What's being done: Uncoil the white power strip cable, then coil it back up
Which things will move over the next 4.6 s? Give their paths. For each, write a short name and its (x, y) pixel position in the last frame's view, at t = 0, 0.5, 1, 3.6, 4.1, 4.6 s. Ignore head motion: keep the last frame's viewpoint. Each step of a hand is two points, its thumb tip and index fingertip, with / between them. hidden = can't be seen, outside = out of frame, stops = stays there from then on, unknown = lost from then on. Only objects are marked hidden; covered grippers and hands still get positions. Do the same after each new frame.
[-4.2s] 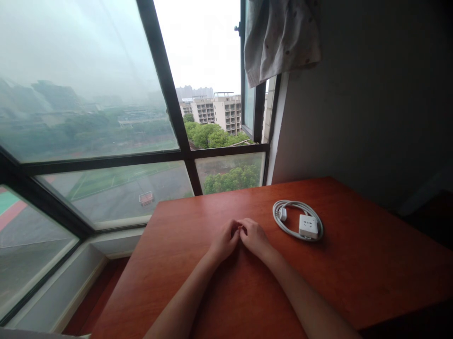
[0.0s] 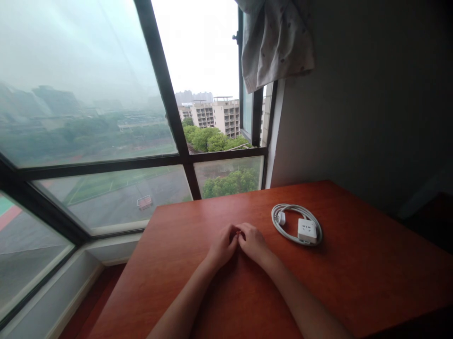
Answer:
white power strip with cable: (301, 227) (301, 227) (301, 227) (275, 230) (240, 238) (241, 241)
left hand: (238, 236)/(240, 235) (237, 236)/(240, 235) (237, 236)/(240, 235) (257, 230)/(255, 218) (225, 237)/(222, 227) (224, 240)/(221, 231)
right hand: (241, 234)/(234, 232) (241, 234)/(234, 231) (241, 234)/(234, 231) (281, 219)/(282, 211) (253, 226)/(252, 214) (259, 226)/(253, 221)

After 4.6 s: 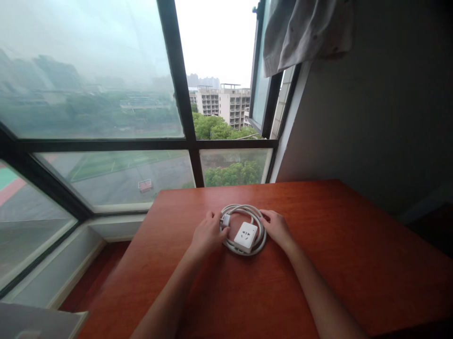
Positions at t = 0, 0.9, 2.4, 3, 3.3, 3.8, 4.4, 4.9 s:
left hand: (227, 229)/(224, 220) (227, 222)/(230, 214) (219, 219)/(224, 209) (220, 216)/(224, 208) (222, 216)/(221, 202) (226, 220)/(221, 219) (220, 207)/(219, 198) (216, 204)/(217, 196)
right hand: (262, 218)/(256, 213) (263, 217)/(260, 216) (262, 218)/(259, 215) (260, 219)/(255, 215) (265, 211)/(260, 206) (274, 205)/(270, 197) (272, 211)/(268, 203) (267, 218)/(263, 214)

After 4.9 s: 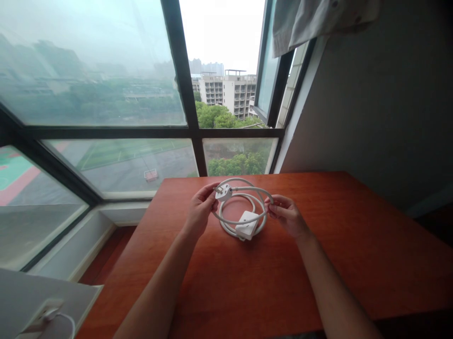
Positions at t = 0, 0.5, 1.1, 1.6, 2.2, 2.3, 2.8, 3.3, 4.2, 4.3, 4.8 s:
white power strip with cable: (245, 215) (244, 215) (244, 216) (243, 216) (243, 218) (244, 219) (246, 219) (245, 219) (243, 220) (243, 220) (238, 224)
left hand: (219, 192)/(219, 185) (216, 192)/(216, 183) (216, 193)/(215, 184) (215, 193)/(213, 185) (220, 198)/(219, 191) (224, 200)/(224, 195) (230, 206)/(232, 194) (234, 198)/(238, 193) (232, 199)/(230, 201) stops
right hand: (269, 207)/(266, 203) (266, 211)/(262, 207) (266, 212)/(260, 208) (263, 217)/(255, 213) (261, 216)/(252, 203) (259, 214)/(250, 204) (258, 204)/(254, 202) (261, 208)/(258, 206) (235, 227)/(237, 211) (236, 228)/(237, 210) (251, 220)/(244, 214)

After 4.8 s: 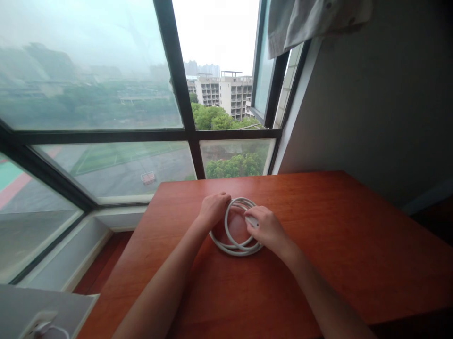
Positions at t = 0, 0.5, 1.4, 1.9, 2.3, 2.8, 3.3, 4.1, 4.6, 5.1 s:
white power strip with cable: (238, 227) (244, 218) (241, 219) (239, 220) (271, 193) (267, 190) (257, 187) (259, 185) (257, 187) (253, 185)
left hand: (230, 202)/(229, 205) (193, 203)/(195, 203) unknown
right hand: (251, 223)/(243, 217) (315, 220)/(306, 209) (270, 217)/(256, 204) (299, 193)/(291, 192) (348, 199)/(345, 199) (333, 206)/(324, 198) (288, 198)/(284, 198) (278, 184)/(274, 183) (277, 188)/(274, 185) (289, 209)/(294, 218)

